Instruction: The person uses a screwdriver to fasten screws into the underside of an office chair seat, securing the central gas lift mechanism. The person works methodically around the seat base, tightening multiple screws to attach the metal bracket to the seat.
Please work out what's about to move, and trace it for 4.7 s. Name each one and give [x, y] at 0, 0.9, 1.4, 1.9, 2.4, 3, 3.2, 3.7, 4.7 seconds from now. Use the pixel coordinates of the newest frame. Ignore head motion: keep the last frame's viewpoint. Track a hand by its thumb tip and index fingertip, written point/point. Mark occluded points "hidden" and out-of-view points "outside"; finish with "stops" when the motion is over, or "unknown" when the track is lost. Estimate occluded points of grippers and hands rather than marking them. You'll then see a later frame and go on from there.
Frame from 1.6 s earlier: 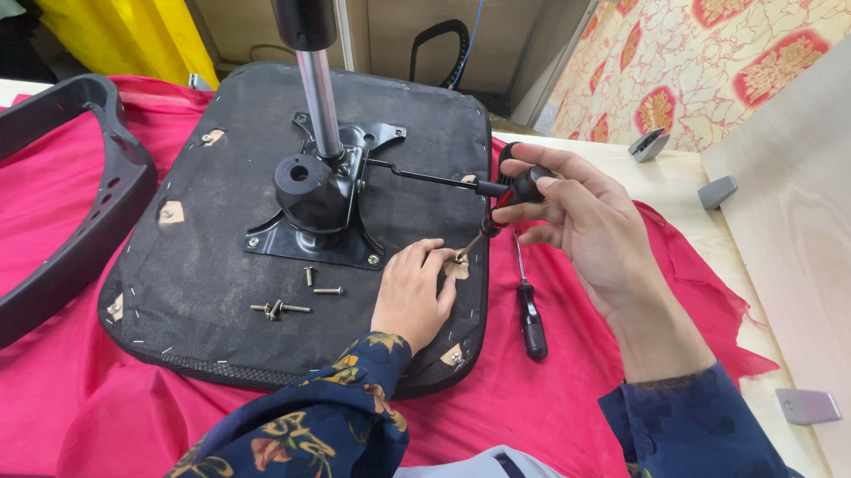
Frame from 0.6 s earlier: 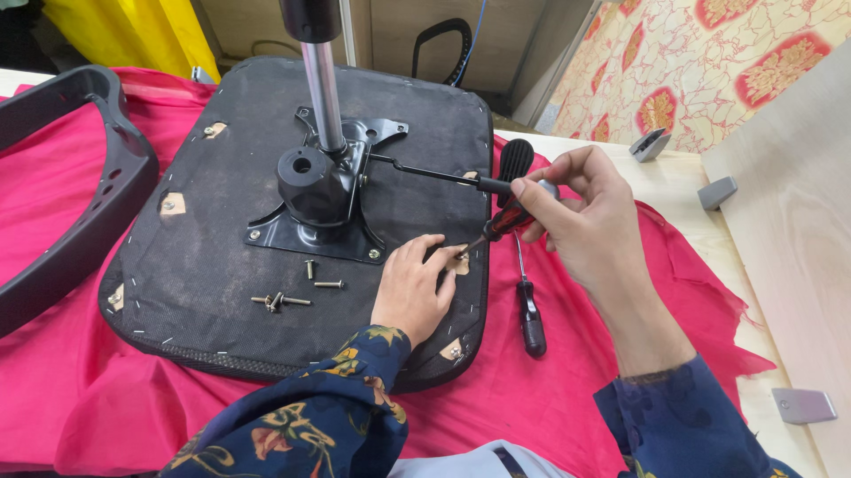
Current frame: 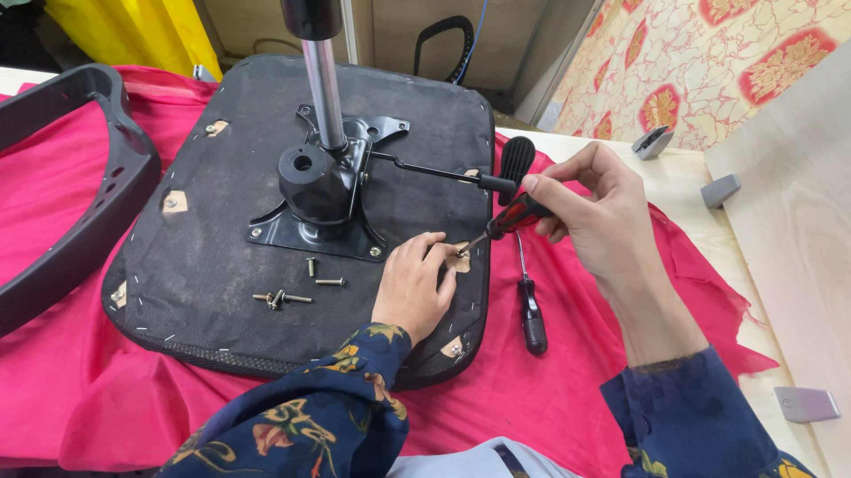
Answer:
red and black screwdriver: [513, 215] [509, 208] [517, 211] [510, 202] [513, 220] [515, 225] [510, 226] [508, 219] [466, 215]
left hand: [453, 271]/[451, 250] [452, 270]/[450, 250] [452, 269]/[452, 251] [453, 270]/[457, 247] [457, 272]/[456, 245] [458, 271]/[454, 248] [459, 271]/[454, 249] [456, 280]/[451, 251] [433, 316]/[437, 265]
right hand: [532, 177]/[549, 178] [529, 169]/[551, 168] [540, 165]/[554, 168] [549, 166]/[541, 143] [530, 184]/[563, 190] [535, 176]/[576, 191] [524, 179]/[571, 199] [525, 158]/[531, 169] [485, 175]/[491, 180]

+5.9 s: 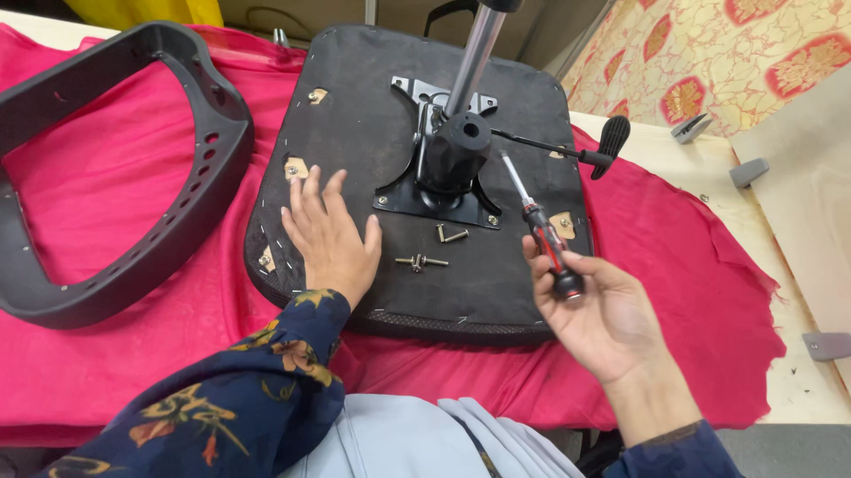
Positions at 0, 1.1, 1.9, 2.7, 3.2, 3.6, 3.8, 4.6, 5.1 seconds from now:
red and black screwdriver: [545, 236] [528, 256] [532, 252] [531, 245] [534, 252] [556, 239] [589, 191] [578, 106] [571, 113]
silver screw: [455, 236] [455, 236] [462, 236] [485, 252] [485, 259] [496, 243] [523, 190] hidden hidden
left hand: [375, 219]/[337, 172] [467, 258]/[450, 233] [466, 241]/[466, 233] [484, 258]/[489, 245] [478, 262]/[472, 239] [462, 236]/[422, 199] [467, 228]/[411, 184] [448, 212]/[409, 170] [442, 216]/[410, 170]
right hand: [572, 255]/[544, 236] [502, 261]/[510, 256] [508, 258]/[509, 250] [497, 250]/[509, 254] [497, 255]/[514, 256] [507, 248]/[530, 248] [532, 196]/[556, 195] [568, 142]/[581, 131] [570, 139]/[585, 130]

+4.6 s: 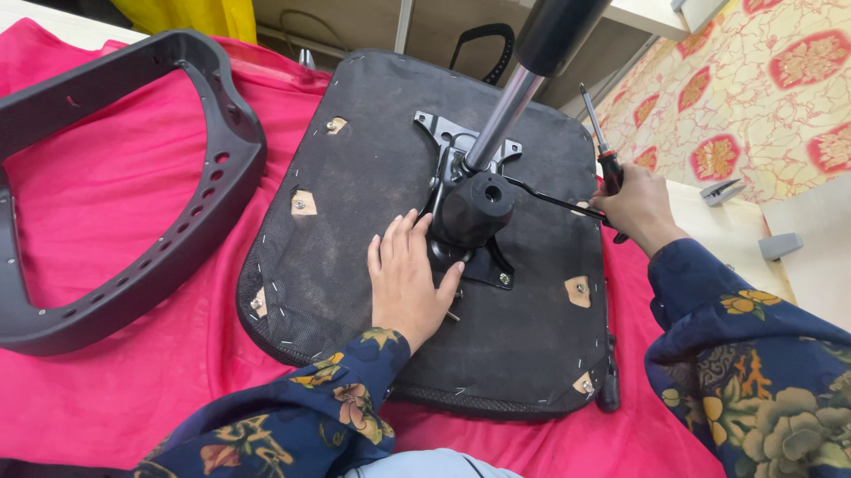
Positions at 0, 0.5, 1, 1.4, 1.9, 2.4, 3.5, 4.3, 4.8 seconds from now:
red and black screwdriver: [609, 166] [601, 171] [592, 174] [589, 174] [593, 174] [657, 219] [697, 223] [711, 154] [695, 152]
left hand: [458, 266]/[424, 217] [451, 269]/[424, 216] [449, 269]/[425, 215] [445, 272]/[424, 217] [453, 265]/[426, 219] [453, 270]/[425, 223] [573, 245]/[578, 233] [586, 193]/[575, 178] [577, 205]/[572, 194]
right hand: [594, 201]/[609, 192] [596, 198]/[613, 191] [593, 198]/[608, 189] [588, 204]/[607, 192] [585, 203]/[610, 194] [620, 229]/[634, 234] [704, 229]/[684, 222] [713, 145]/[739, 119] [684, 148]/[708, 115]

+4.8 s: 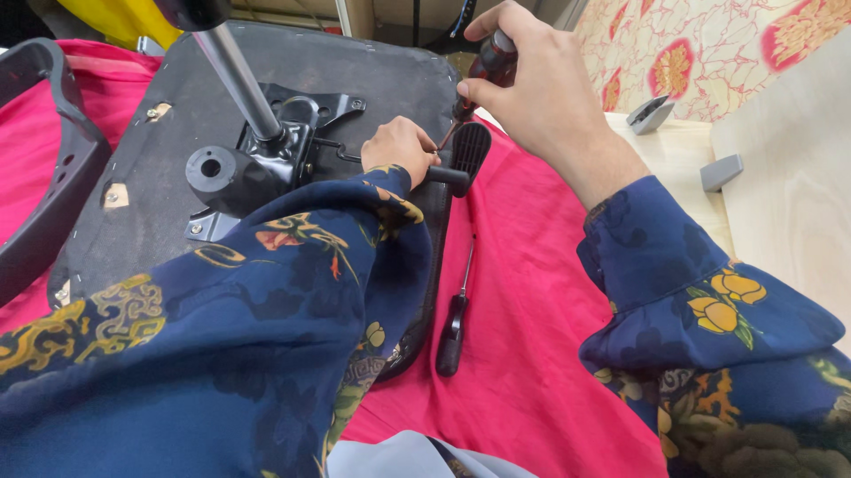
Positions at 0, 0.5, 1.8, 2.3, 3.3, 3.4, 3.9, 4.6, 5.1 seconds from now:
red and black screwdriver: [476, 88] [466, 92] [440, 74] [443, 76] [439, 69] [438, 69] [434, 71] [439, 82] [449, 83]
right hand: [463, 85]/[475, 36] [451, 91]/[462, 47] [449, 4]/outside [450, 15]/outside [427, 26]/outside [429, 9]/outside [444, 2]/outside [439, 15]/outside [452, 22]/outside

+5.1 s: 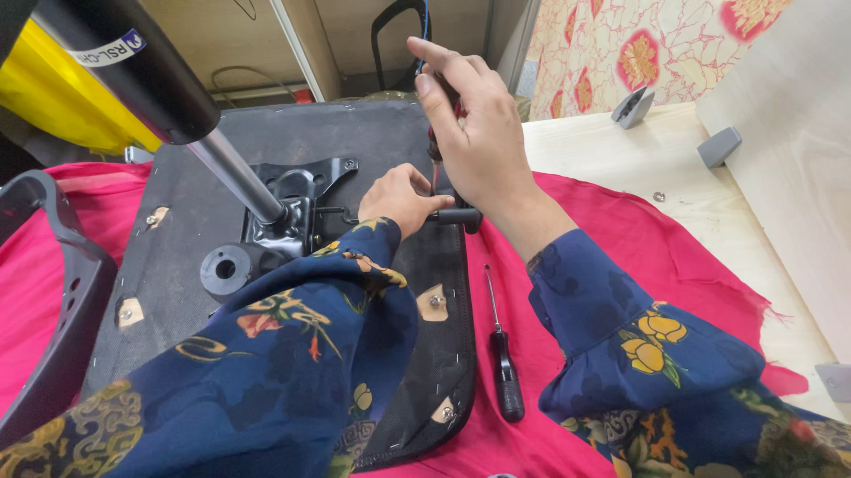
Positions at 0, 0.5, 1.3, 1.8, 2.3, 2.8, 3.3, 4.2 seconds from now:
left hand: [448, 203]/[422, 194] [444, 199]/[429, 180] [443, 198]/[425, 195] [444, 199]/[428, 190] [436, 202]/[433, 196] [438, 197]/[430, 193] [435, 199]/[438, 186] [438, 201]/[426, 181]
right hand: [425, 83]/[414, 48] [424, 77]/[404, 46] [415, 80]/[402, 48] [421, 64]/[404, 30] [428, 63]/[402, 50] [427, 63]/[399, 47] [429, 57]/[406, 40] [433, 70]/[409, 39]

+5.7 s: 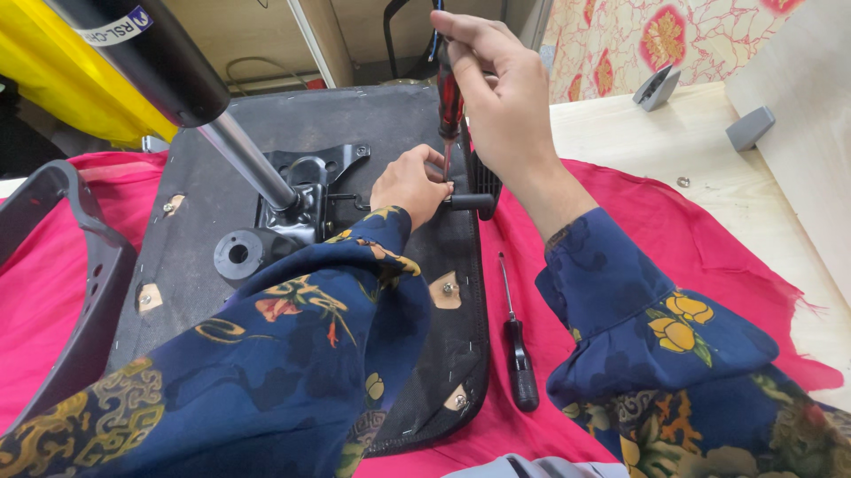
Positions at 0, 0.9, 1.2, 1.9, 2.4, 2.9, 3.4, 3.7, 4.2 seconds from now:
red and black screwdriver: [449, 106] [446, 106] [446, 114] [439, 111] [441, 122] [420, 141] [427, 121] [444, 122] [445, 125]
silver screw: hidden hidden hidden hidden [444, 199] [420, 218] [416, 209] stops
left hand: [450, 187]/[442, 170] [453, 189]/[438, 184] [456, 190]/[438, 185] [453, 183]/[438, 182] [371, 317]/[356, 282] [301, 377]/[232, 354] [294, 376]/[240, 353] stops
right hand: [454, 49]/[438, 25] [450, 49]/[429, 27] [445, 55]/[429, 35] [439, 52]/[421, 35] [415, 82]/[421, 78] [407, 94]/[434, 81] [427, 54]/[419, 43] [446, 53]/[444, 44] [452, 66]/[467, 58]

